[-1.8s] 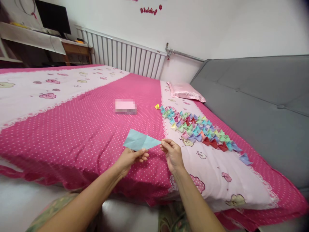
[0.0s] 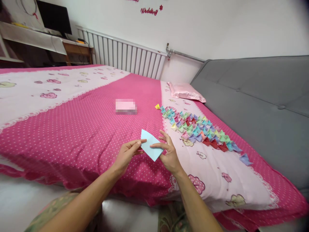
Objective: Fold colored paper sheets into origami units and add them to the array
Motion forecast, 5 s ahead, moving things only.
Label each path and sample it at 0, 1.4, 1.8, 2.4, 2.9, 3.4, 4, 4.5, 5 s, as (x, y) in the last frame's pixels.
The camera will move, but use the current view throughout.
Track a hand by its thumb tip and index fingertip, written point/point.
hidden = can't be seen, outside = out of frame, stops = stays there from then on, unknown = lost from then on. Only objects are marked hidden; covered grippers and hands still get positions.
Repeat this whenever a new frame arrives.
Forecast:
left hand: (142, 143)/(146, 141) (147, 149)/(146, 144) (149, 150)/(146, 140) (150, 153)/(149, 152) (150, 154)/(148, 155) (149, 154)/(148, 154) (150, 157)/(146, 163) (148, 148)/(146, 154) (145, 144)/(148, 149)
right hand: (155, 150)/(152, 145) (155, 146)/(161, 148) (156, 145)/(164, 141) (149, 149)/(151, 153) (162, 142)/(162, 146) (169, 139)/(168, 139) (153, 153)/(152, 152) (152, 148)/(153, 153) (155, 147)/(152, 147)

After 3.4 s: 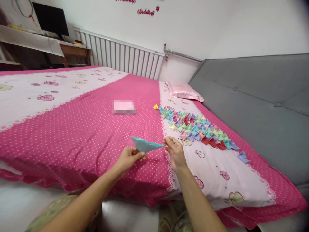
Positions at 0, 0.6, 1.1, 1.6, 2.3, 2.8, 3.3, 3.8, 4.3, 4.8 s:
light blue origami paper: (146, 146) (151, 151) (152, 150) (146, 150) (150, 155) stops
left hand: (147, 154)/(147, 154) (148, 157)/(145, 164) (146, 148)/(144, 155) (143, 144)/(146, 149) (145, 147)/(146, 155) stops
right hand: (167, 139)/(165, 139) (151, 153)/(150, 152) (150, 148)/(151, 153) (153, 147)/(150, 148) (160, 141)/(157, 148) (159, 143)/(156, 146) (157, 144)/(155, 144) stops

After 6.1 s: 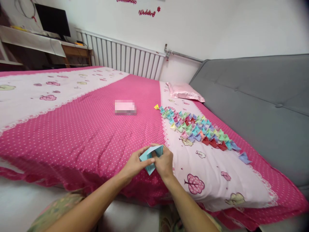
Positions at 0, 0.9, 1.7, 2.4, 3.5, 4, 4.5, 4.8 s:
light blue origami paper: (150, 157) (145, 154) (147, 158) (153, 156) (146, 153) (145, 153) (145, 154) (152, 141)
left hand: (155, 159)/(154, 147) (139, 147)/(145, 139) (148, 151)/(149, 150) (149, 151)/(149, 156) (147, 147)/(148, 155) (146, 148)/(147, 154) (144, 146)/(147, 151) (138, 139)/(145, 148)
right hand: (154, 151)/(151, 145) (149, 164)/(145, 145) (152, 148)/(151, 148) (157, 145)/(155, 146) (154, 147)/(153, 148) (154, 146)/(152, 145) (154, 152)/(147, 148) (156, 144)/(154, 147)

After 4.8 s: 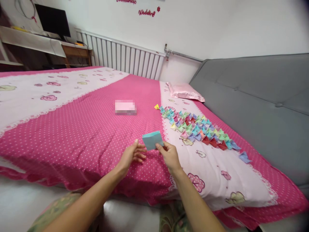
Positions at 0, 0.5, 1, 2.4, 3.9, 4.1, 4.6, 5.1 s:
light blue origami paper: (153, 140) (148, 146) (149, 148) (155, 151) (150, 149) (152, 148) (157, 141) (153, 149)
left hand: (139, 139)/(146, 148) (147, 147)/(147, 149) (148, 149)/(148, 152) (156, 156)/(154, 145) (147, 151)/(147, 138) (149, 150)/(150, 139) (144, 143)/(146, 137) (143, 150)/(149, 142)
right hand: (156, 144)/(154, 146) (152, 150)/(151, 146) (150, 151)/(152, 150) (156, 150)/(155, 146) (155, 152)/(155, 144) (156, 152)/(155, 145) (164, 143)/(162, 139) (163, 152)/(156, 145)

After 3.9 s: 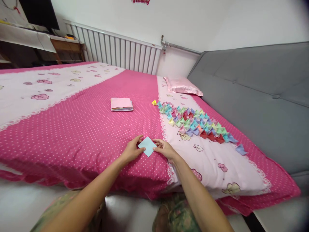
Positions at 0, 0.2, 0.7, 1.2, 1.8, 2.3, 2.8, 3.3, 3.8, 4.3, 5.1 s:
light blue origami paper: (148, 146) (149, 145) (154, 138) (150, 146) stops
left hand: (145, 148)/(145, 135) (147, 147)/(147, 136) (141, 140)/(143, 134) (140, 147)/(146, 139) (144, 150)/(150, 143) (144, 148)/(148, 142) (146, 144)/(145, 143) (143, 143)/(143, 144) (146, 145)/(148, 143) (143, 145)/(148, 143) (140, 144)/(146, 142)
right hand: (153, 148)/(152, 141) (154, 149)/(153, 142) (162, 139)/(159, 136) (161, 148)/(154, 141) (157, 148)/(154, 143) (156, 147)/(154, 143) (155, 145)/(155, 145) (154, 143)/(157, 145) (153, 144)/(154, 143) (157, 145)/(155, 143) (156, 141)/(157, 141)

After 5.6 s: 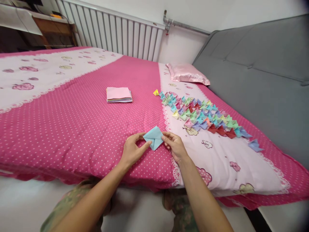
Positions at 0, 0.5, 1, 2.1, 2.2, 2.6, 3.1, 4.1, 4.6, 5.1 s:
light blue origami paper: (154, 137) (149, 143) (144, 155) (148, 139) stops
left hand: (150, 142)/(147, 134) (145, 139)/(143, 143) (148, 145)/(145, 148) (138, 140)/(143, 139) (138, 141)/(143, 139) (139, 144)/(143, 139) (141, 145)/(144, 138) (139, 138)/(140, 139) (141, 142)/(144, 140) (138, 141)/(141, 141)
right hand: (162, 137)/(162, 134) (158, 141)/(156, 136) (151, 149)/(148, 144) (161, 139)/(158, 134) (161, 141)/(157, 135) (158, 142)/(153, 137) (157, 141)/(152, 138) (153, 136)/(155, 137) (150, 138)/(152, 136) (158, 138)/(154, 137)

